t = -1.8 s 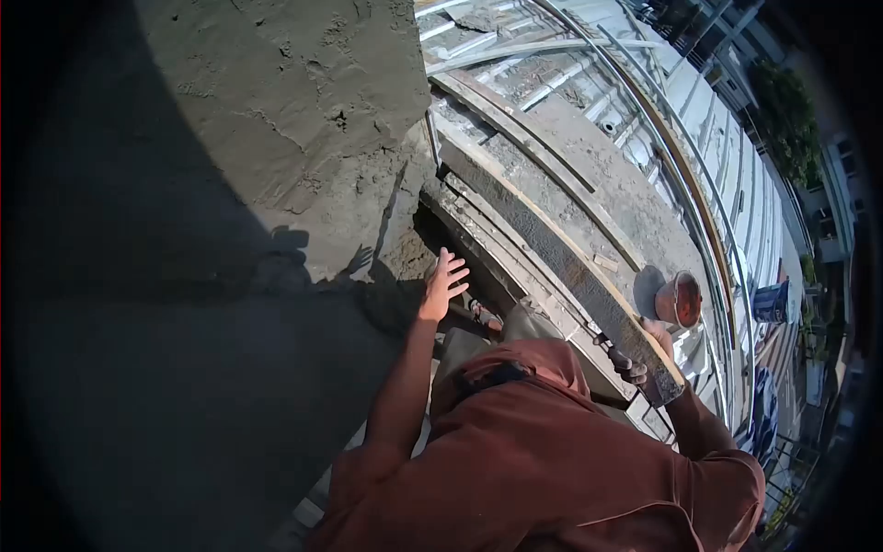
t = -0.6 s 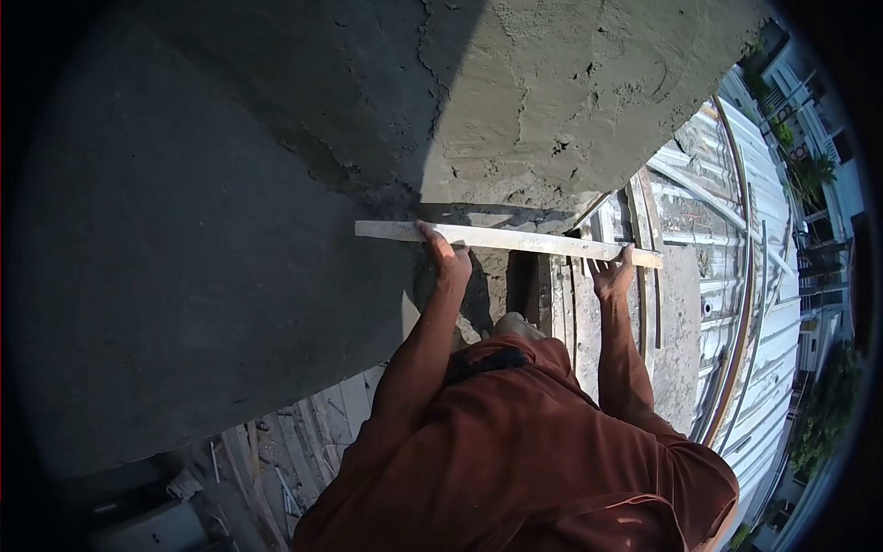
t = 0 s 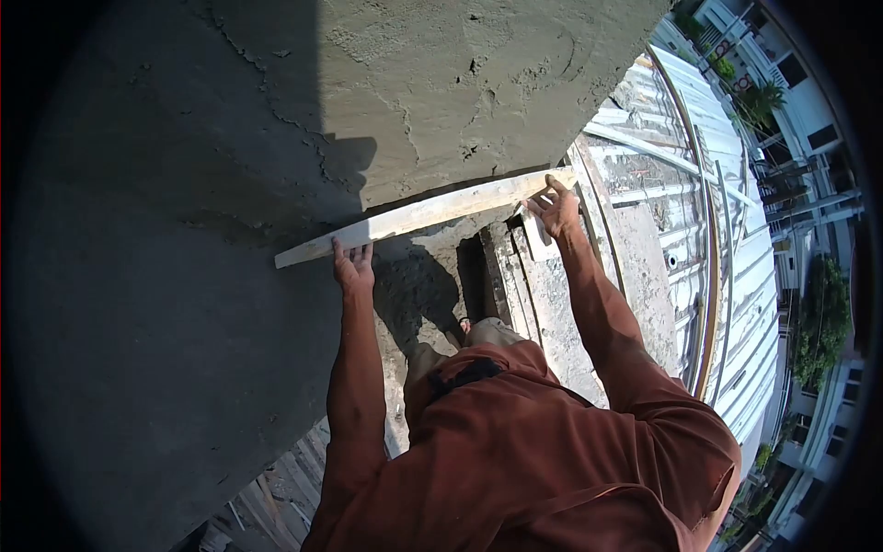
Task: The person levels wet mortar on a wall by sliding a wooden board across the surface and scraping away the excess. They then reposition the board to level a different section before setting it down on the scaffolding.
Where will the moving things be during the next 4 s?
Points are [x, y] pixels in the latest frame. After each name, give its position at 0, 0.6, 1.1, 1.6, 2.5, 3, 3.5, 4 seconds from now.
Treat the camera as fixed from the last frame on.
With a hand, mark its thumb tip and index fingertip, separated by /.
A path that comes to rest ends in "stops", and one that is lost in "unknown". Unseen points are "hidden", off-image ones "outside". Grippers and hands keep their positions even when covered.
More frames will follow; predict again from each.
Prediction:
long wooden screed board: [425, 213] [425, 217] [419, 213] [434, 209] [423, 202] [413, 199] [430, 189] [446, 181]
left hand: [333, 239]/[341, 236] [353, 234]/[357, 234] [349, 231]/[353, 229] [361, 228]/[363, 229] [346, 224]/[351, 222] [338, 220]/[346, 217] [350, 206]/[357, 206] [360, 198]/[366, 197]
right hand: [551, 179]/[544, 179] [551, 183]/[543, 186] [550, 183]/[544, 185] [553, 185]/[545, 182] [560, 170]/[549, 173] [565, 163]/[559, 167] [585, 154]/[577, 159] [601, 149]/[594, 161]

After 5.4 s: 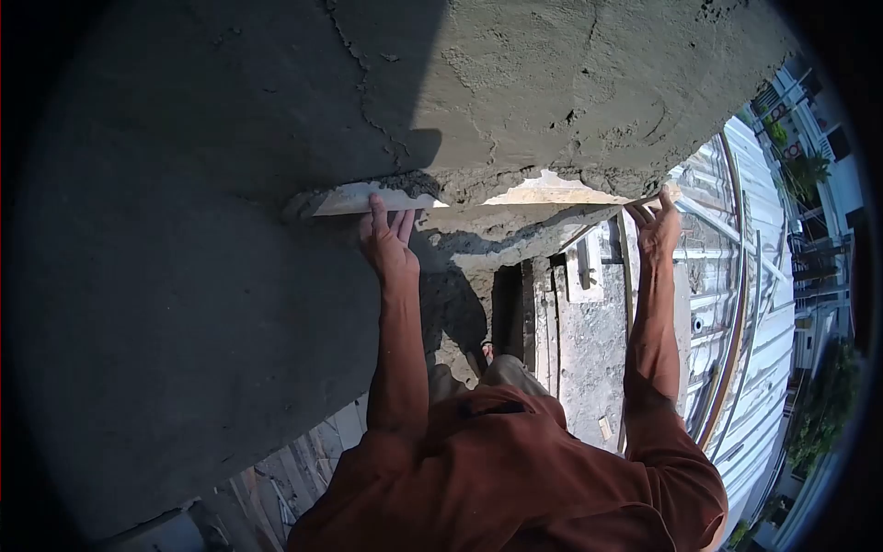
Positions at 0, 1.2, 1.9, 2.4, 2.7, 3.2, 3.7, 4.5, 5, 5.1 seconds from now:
long wooden screed board: [490, 193] [539, 170] [551, 158] [527, 151] [535, 147] [570, 127] [538, 107] [564, 86] [619, 89] [613, 84]
left hand: [371, 199]/[377, 198] [409, 168]/[411, 170] [348, 162]/[350, 166] [347, 149]/[355, 155] [297, 150]/[306, 157] [398, 113]/[401, 127] [270, 117]/[282, 125] [275, 96]/[284, 106] [359, 59]/[364, 76] [327, 67]/[336, 81]
right hand: [662, 190]/[655, 191] [714, 178]/[704, 182] [715, 162]/[713, 173] [720, 156]/[720, 171] [705, 147]/[705, 162] [758, 154]/[752, 166] [731, 133]/[726, 150] [754, 120]/[750, 136] [779, 135]/[772, 149] [774, 129]/[769, 145]

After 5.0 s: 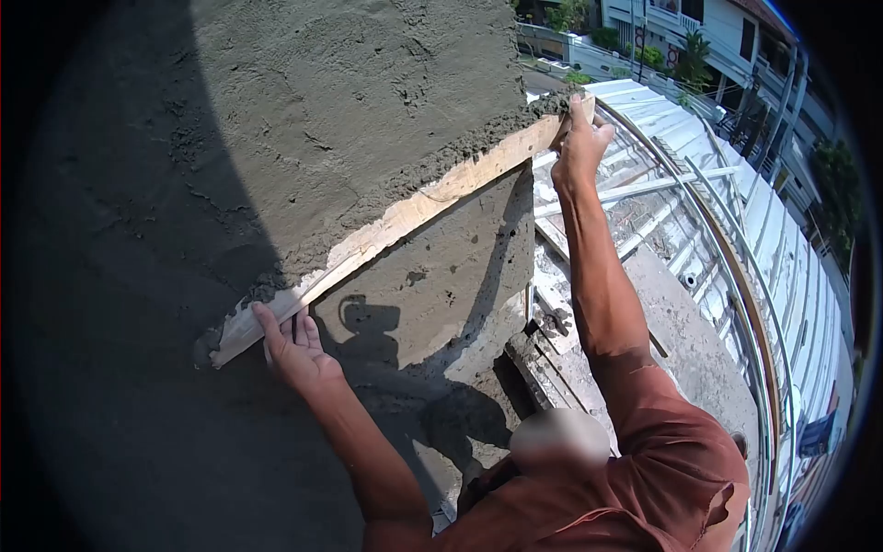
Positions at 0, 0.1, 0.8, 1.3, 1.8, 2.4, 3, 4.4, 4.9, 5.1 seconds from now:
long wooden screed board: [404, 217] [397, 219] [399, 206] [347, 222] [385, 192] [337, 204] [299, 206] [341, 120] [213, 128] [274, 102]
left hand: [255, 306]/[270, 303] [244, 314]/[258, 311] [242, 304]/[257, 300] [198, 342]/[214, 334] [238, 289]/[255, 285] [185, 333]/[206, 325] [169, 321]/[194, 308] [174, 218]/[202, 226] [101, 301]/[115, 289] [117, 249]/[147, 249]
right hand: [573, 98]/[585, 112] [563, 101]/[578, 113] [568, 88]/[583, 102] [505, 87]/[534, 100] [574, 63]/[591, 79] [519, 59]/[549, 71] [511, 32]/[544, 54] [581, 7]/[601, 33] outside outside

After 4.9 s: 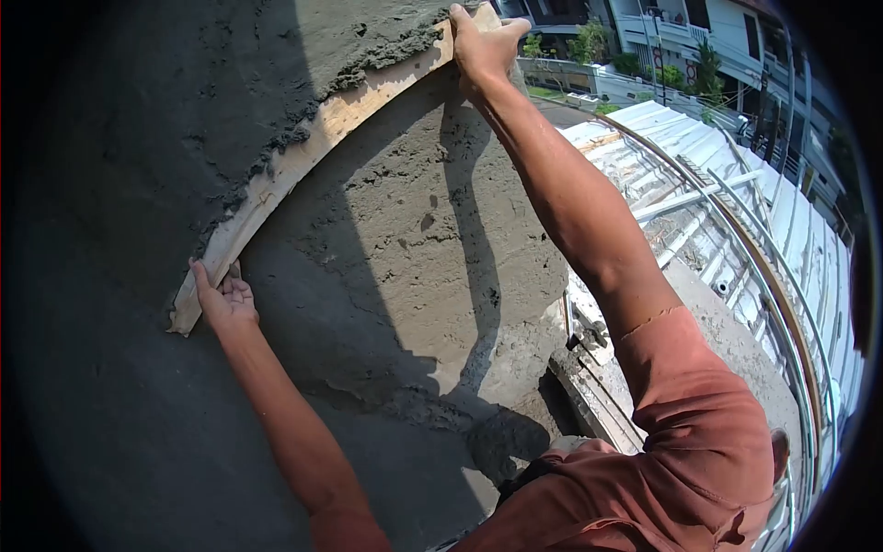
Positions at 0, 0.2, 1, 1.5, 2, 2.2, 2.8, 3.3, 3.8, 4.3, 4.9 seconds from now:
long wooden screed board: [317, 138] [362, 124] [376, 151] [356, 150] [406, 142] [351, 132] [342, 125] [343, 148] [388, 148] [358, 109] [327, 75]
left hand: [193, 262]/[202, 262] [233, 208]/[249, 222] [243, 232]/[258, 240] [236, 229]/[252, 236] [294, 193]/[303, 205] [233, 204]/[248, 215] [222, 259]/[195, 263] [210, 302]/[187, 278] [255, 268]/[238, 239] [221, 253]/[201, 221] [182, 245]/[163, 215]
right hand: [455, 15]/[501, 25] [524, 20]/[555, 37] [533, 48]/[562, 65] [517, 36]/[551, 51] [571, 49]/[589, 66] [532, 27]/[563, 44] [501, 10]/[552, 31] [481, 41]/[521, 58] [553, 47]/[577, 65] [524, 12]/[557, 32] outside/[527, 2]

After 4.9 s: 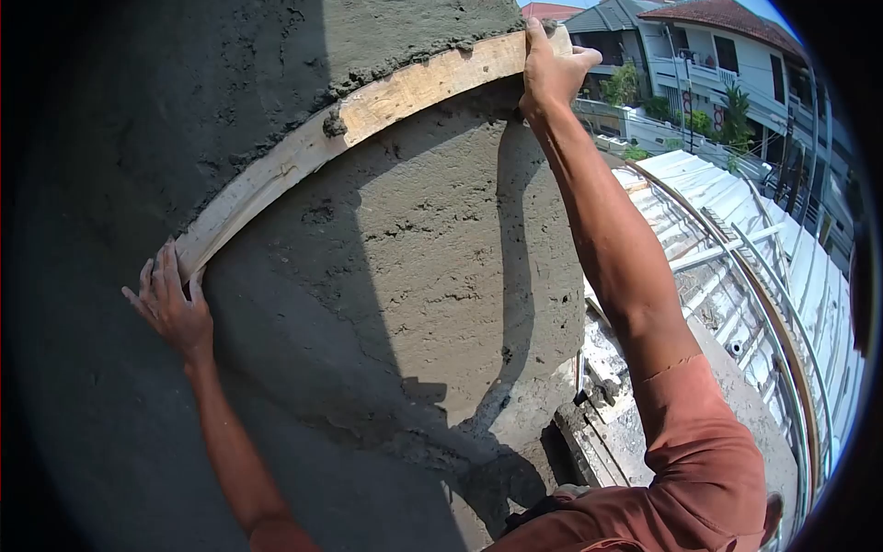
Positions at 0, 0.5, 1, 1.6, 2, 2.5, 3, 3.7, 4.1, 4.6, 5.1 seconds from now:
long wooden screed board: [352, 119] [436, 155] [403, 132] [345, 61] [342, 48] [388, 51] outside outside outside outside outside
left hand: [192, 274]/[174, 243] [279, 259]/[267, 220] [234, 251]/[215, 214] [161, 217]/[145, 174] [172, 192]/[159, 148] [212, 170]/[199, 119] [133, 152]/[119, 109] [123, 116]/[112, 78] [122, 88]/[112, 54] [173, 64]/[163, 26] [120, 67]/[110, 37]
right hand: [534, 26]/[573, 49] [614, 81]/[634, 101] [589, 56]/[615, 82] [543, 1]/[587, 27] outside/[603, 17] [592, 1]/[624, 30] outside outside outside outside outside

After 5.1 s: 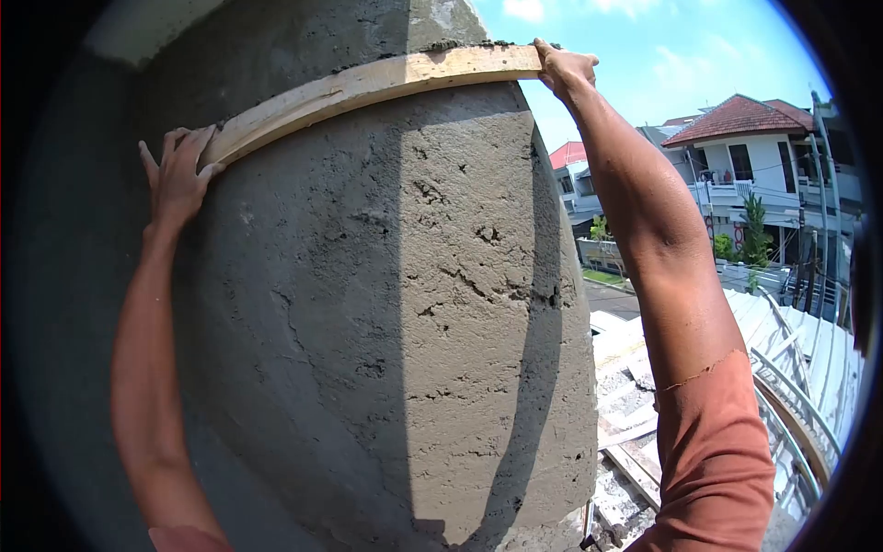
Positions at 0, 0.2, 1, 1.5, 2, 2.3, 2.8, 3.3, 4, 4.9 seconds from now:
long wooden screed board: [375, 80] [406, 105] [511, 439] outside outside outside outside outside outside [520, 541]
left hand: [213, 166]/[208, 127] [252, 178]/[249, 134] [190, 296]/[166, 248] outside outside unknown
right hand: [540, 48]/[583, 66] [573, 66]/[608, 86] [686, 231]/[693, 216] [775, 399]/[769, 394] outside outside outside [726, 542]/[719, 532] [624, 499]/[620, 504] [617, 482]/[614, 491]

